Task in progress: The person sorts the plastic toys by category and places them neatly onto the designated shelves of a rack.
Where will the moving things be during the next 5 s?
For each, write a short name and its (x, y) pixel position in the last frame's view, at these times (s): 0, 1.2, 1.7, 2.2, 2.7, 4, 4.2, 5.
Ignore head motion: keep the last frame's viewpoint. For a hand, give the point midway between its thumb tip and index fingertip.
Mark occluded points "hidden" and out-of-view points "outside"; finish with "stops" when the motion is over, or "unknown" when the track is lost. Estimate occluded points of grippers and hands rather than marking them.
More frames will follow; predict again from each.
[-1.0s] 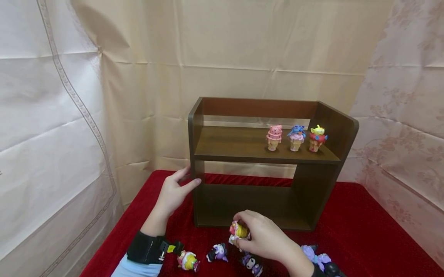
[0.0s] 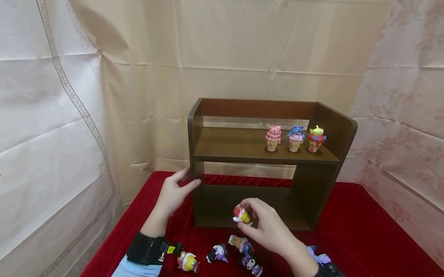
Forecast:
yellow ice cream toy with white and red top: (242, 215) (255, 199) (262, 195) (265, 191) (267, 183) (264, 143) (260, 141) (252, 141)
right hand: (239, 217) (254, 201) (261, 198) (264, 196) (267, 187) (263, 147) (260, 145) (251, 144)

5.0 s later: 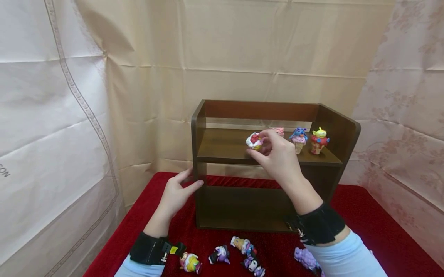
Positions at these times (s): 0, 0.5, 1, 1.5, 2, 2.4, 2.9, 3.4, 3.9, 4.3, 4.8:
right hand: (254, 145) (253, 146) (255, 147) (262, 136) (255, 146) (255, 147) (257, 144) (256, 143) (257, 144) stops

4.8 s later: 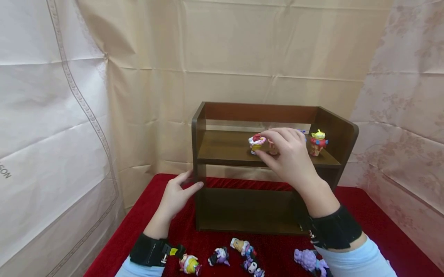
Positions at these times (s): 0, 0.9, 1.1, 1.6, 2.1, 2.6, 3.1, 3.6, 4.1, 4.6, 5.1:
right hand: (259, 146) (262, 171) (261, 177) (257, 191) (254, 203) (250, 216) (250, 232) (246, 241) (246, 248) stops

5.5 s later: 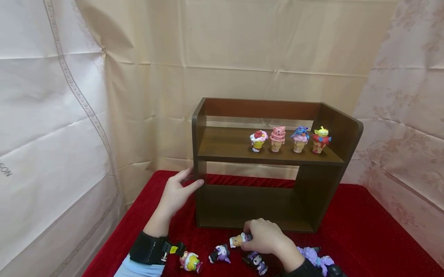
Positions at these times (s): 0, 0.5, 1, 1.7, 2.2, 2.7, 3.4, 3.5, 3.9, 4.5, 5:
blue-headed ice cream cone toy with red bow: (241, 240) (240, 236) (238, 229) (240, 213) (244, 207) (249, 201) (254, 195) (256, 193) (258, 176) (260, 151) (255, 139)
right hand: (243, 241) (242, 235) (240, 225) (242, 211) (246, 204) (254, 198) (258, 193) (259, 191) (263, 176) (265, 151) (258, 137)

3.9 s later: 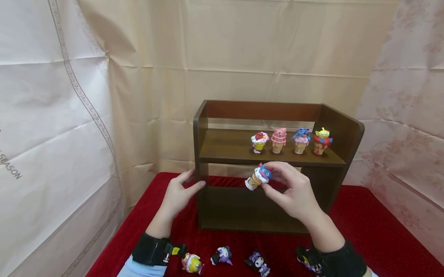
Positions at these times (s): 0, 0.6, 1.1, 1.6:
blue-headed ice cream cone toy with red bow: (259, 177) (261, 152) (255, 141) (247, 135)
right hand: (264, 177) (265, 152) (258, 138) (250, 134)

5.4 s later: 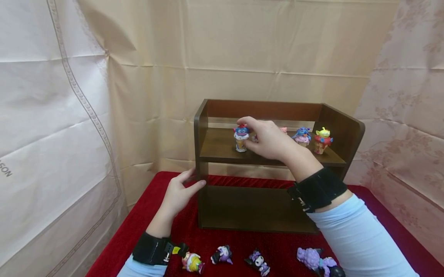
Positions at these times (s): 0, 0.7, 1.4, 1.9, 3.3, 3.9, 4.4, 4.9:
left hand: (202, 174) (202, 174) (201, 175) (199, 177) (198, 216) (195, 239) (193, 256) (193, 263)
right hand: (241, 133) (242, 131) (267, 137) (328, 144) (337, 173) (330, 177) (331, 180) (331, 181)

